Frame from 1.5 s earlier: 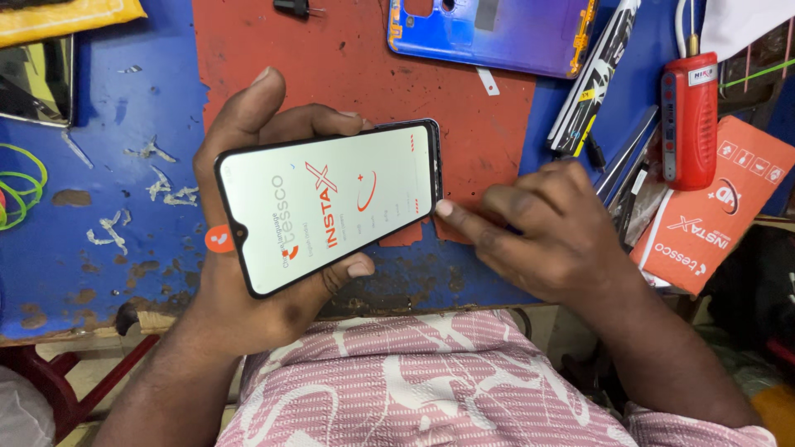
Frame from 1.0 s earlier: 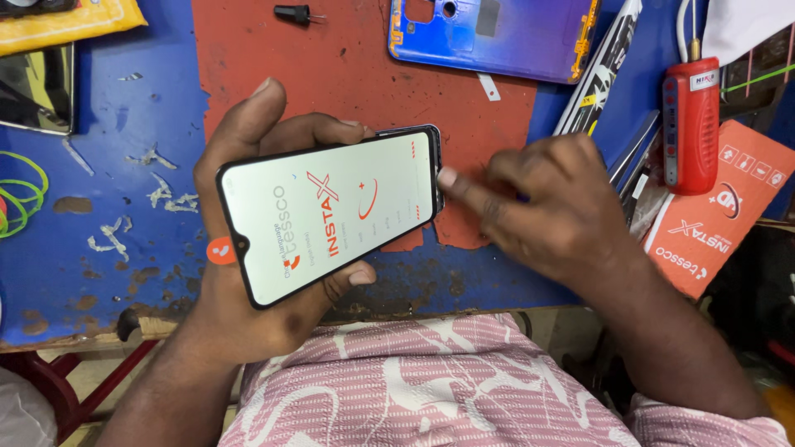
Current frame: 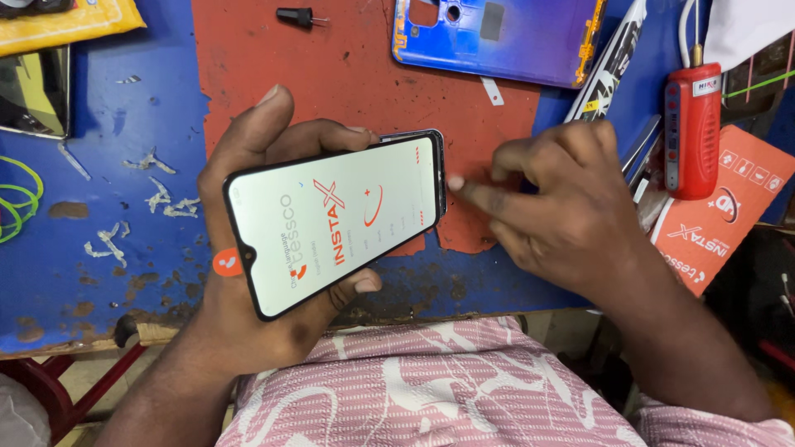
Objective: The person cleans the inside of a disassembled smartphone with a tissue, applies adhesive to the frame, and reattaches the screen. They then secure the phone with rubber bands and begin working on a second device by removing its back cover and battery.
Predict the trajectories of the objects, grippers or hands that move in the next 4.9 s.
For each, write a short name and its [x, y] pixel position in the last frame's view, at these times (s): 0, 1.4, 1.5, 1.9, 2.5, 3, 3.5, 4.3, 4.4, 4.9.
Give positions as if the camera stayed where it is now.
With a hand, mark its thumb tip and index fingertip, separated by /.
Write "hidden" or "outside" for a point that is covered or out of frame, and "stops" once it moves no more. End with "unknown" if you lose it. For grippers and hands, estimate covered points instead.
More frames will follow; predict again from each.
smartphone with printed screen film: [335, 223] [339, 188] [342, 185] [347, 181] [348, 180] [359, 193] [366, 166] [318, 182] [267, 205] outside
left hand: [389, 274]/[273, 94] [307, 246]/[241, 119] [311, 242]/[251, 117] [316, 236]/[258, 108] [300, 213]/[257, 101] [288, 206]/[142, 116] [331, 167]/[326, 104] [303, 205]/[309, 120] [254, 234]/[253, 162] outside
right hand: [491, 202]/[457, 182] [427, 227]/[418, 110] [429, 226]/[420, 113] [435, 228]/[408, 174] [419, 199]/[408, 143] [427, 205]/[420, 174] [416, 213]/[410, 179] [379, 211]/[375, 180] [358, 223]/[341, 183] outside

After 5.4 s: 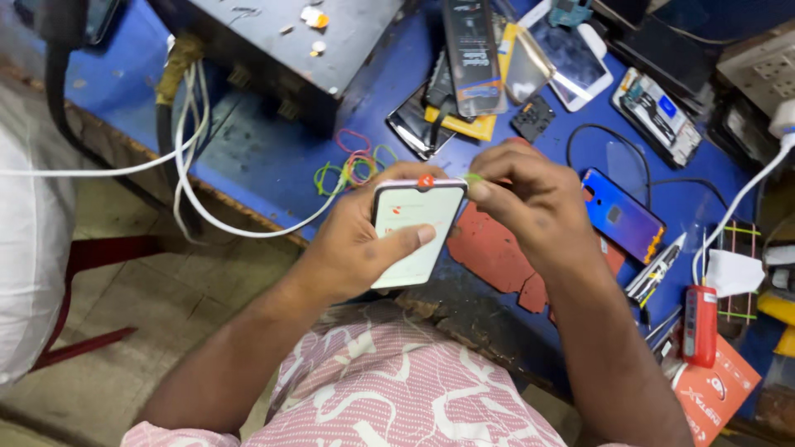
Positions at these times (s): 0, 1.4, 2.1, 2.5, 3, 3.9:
smartphone with printed screen film: [412, 232] [310, 214] [311, 235] [406, 218] [441, 239] [442, 240]
small yellow-green rubber band: [473, 179] hidden [490, 234] stops
green rubber band: hidden hidden [392, 147] [437, 174] [501, 213] [512, 203]
pink rubber band: hidden hidden [398, 146] [472, 177] [496, 205] hidden
left hand: [430, 229]/[438, 173] [318, 209]/[305, 160] [320, 216]/[334, 176] [425, 206]/[431, 173] [460, 231]/[472, 192] [463, 233]/[474, 193]
right hand: [475, 191]/[476, 189] [523, 248]/[533, 241] [409, 147]/[405, 138] [499, 170]/[483, 177] [535, 195]/[515, 200] [552, 198]/[538, 209]

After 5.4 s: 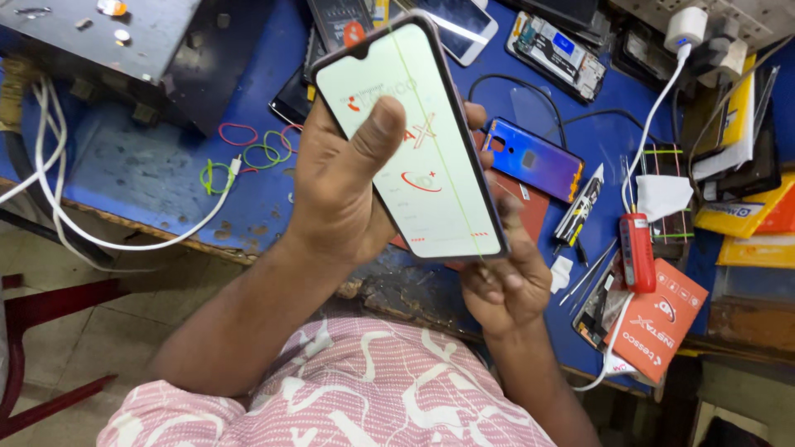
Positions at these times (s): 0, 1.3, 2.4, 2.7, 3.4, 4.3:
smartphone with printed screen film: [410, 143] [447, 235] [421, 192] [449, 224] [418, 162] [425, 245]
green rubber band: [437, 147] [455, 238] [400, 182] [432, 209] [402, 204] [418, 235]
pink rubber band: hidden hidden hidden [512, 170] [420, 202] [456, 240]
left hand: [388, 108]/[425, 77] [452, 255]/[486, 192] [441, 181]/[437, 145] [462, 237]/[459, 207] [386, 113]/[410, 81] [431, 262]/[465, 207]
right hand: [516, 242]/[500, 195] [487, 223]/[486, 194] [453, 225]/[461, 183] [484, 240]/[507, 146] [564, 259]/[550, 266] [460, 239]/[462, 216]

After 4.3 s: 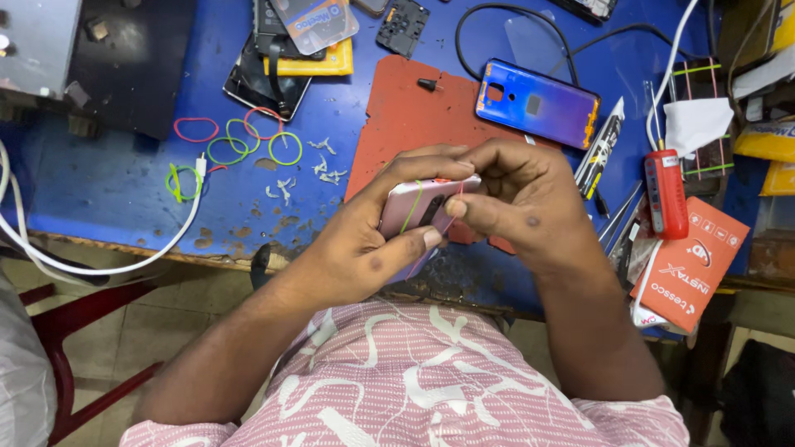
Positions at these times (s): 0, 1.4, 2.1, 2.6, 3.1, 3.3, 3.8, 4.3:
smartphone with printed screen film: [419, 221] [233, 239] [367, 217] [392, 213] [346, 222] [411, 219] [297, 219] [260, 255]
green rubber band: [410, 211] hidden hidden hidden [343, 214] [328, 216] [285, 220] [236, 244]
pink rubber band: [455, 209] [217, 249] hidden hidden hidden hidden [266, 260] [270, 236]
yellow-green rubber band: [284, 148] [269, 122] [295, 247] [411, 174] [408, 197] [411, 207] [142, 232] [236, 320]
left hand: [429, 239]/[458, 173] [240, 227]/[240, 173] [371, 252]/[360, 233] [383, 240]/[395, 201] [362, 237]/[376, 200] [388, 248]/[406, 215] [222, 231]/[270, 176] [267, 245]/[286, 210]
right hand: [459, 208]/[459, 180] [325, 137]/[324, 121] [379, 234]/[366, 164] [449, 187]/[431, 124] [549, 168]/[523, 110] [423, 214]/[418, 154] [369, 224]/[376, 165] [245, 171]/[230, 148]

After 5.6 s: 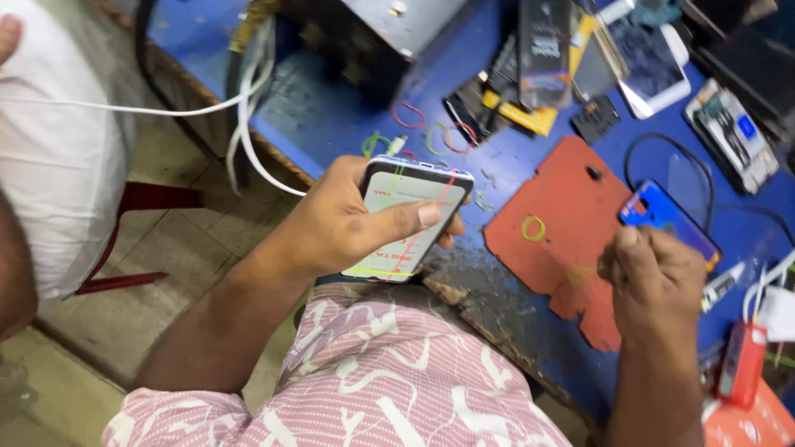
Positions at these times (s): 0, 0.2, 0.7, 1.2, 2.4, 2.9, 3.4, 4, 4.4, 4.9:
smartphone with printed screen film: [407, 220] [395, 211] [346, 218] [445, 259] [472, 308] [505, 317] [447, 287] [356, 210] [436, 228] [392, 201]
green rubber band: [388, 192] [369, 185] [324, 192] [434, 238] hidden [497, 317] [453, 270] [421, 238] [400, 217] [374, 190]
pink rubber band: [429, 217] [423, 194] [365, 219] [475, 249] hidden hidden [451, 308] [375, 203] [394, 199] [417, 194]
yellow-green rubber band: [376, 273] [386, 263] [349, 267] [425, 297] hidden hidden [398, 327] [362, 266] [410, 282] [395, 259]
pink rubber band: [460, 137] [460, 137] [484, 180] [516, 238] [512, 321] [548, 302] [479, 266] [357, 170] [447, 201] [395, 165]
left hand: [430, 211]/[450, 195] [422, 202]/[440, 183] [369, 200]/[385, 177] [472, 262]/[490, 228] [469, 330]/[490, 306] [487, 335]/[522, 303] [477, 296]/[503, 214] [369, 227]/[392, 195] [434, 253]/[451, 206] [411, 226]/[430, 194]
right hand: [620, 225]/[611, 264] [555, 226]/[555, 214] [439, 147]/[454, 143] [538, 239]/[558, 220] [503, 327]/[543, 311] [533, 346]/[527, 289] [499, 283]/[519, 251] [442, 176]/[462, 168] [485, 218]/[492, 208] [480, 266]/[491, 249]

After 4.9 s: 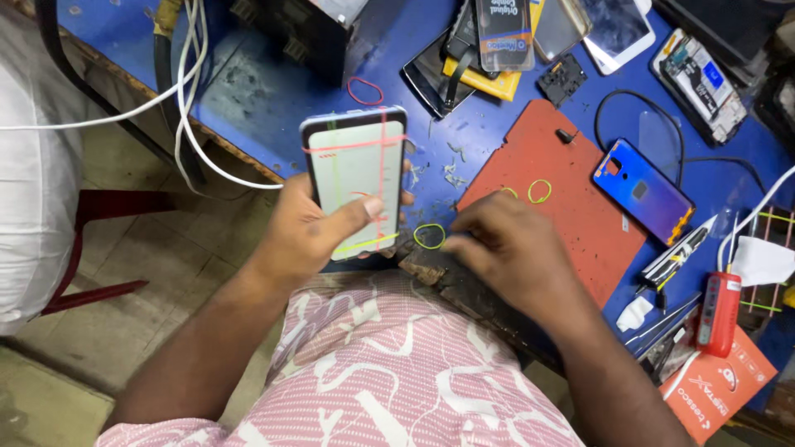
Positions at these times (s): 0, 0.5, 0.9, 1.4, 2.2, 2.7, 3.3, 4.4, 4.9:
smartphone with printed screen film: [356, 184] [426, 243] [463, 228] [371, 192] [470, 270] [456, 234] [455, 236] [474, 205] [461, 192]
green rubber band: [335, 174] [394, 211] [437, 239] [346, 177] [414, 196] [453, 206] [442, 224] [498, 195] [489, 188]
pink rubber band: [381, 174] [439, 252] [424, 224] [397, 180] [450, 213] [479, 232] [474, 242] [464, 224] [450, 204]
yellow-green rubber band: [365, 243] [392, 296] [386, 281] [374, 258] [405, 278] [422, 290] [418, 295] [449, 178] [457, 153]
pink rubber band: [354, 145] [442, 217] [474, 221] [370, 150] [439, 178] [478, 193] [480, 192] [527, 253] [501, 261]
lime green rubber band: [430, 235] [484, 229] [546, 222] [513, 223] [569, 231] [457, 231] [455, 240] [498, 227] [484, 221]
left hand: [378, 208]/[396, 173] [418, 266]/[439, 222] [442, 268]/[457, 242] [405, 206]/[424, 183] [466, 282]/[487, 243] [456, 231]/[484, 196] [415, 219]/[473, 196] [405, 137]/[462, 122] [387, 104]/[449, 92]
right hand: [455, 242]/[465, 224] [475, 236]/[480, 226] [534, 240]/[568, 199] [647, 224]/[618, 261] [696, 288]/[636, 263] [528, 254]/[525, 240] [497, 260]/[493, 254] [543, 240]/[521, 218] [536, 258]/[499, 232]

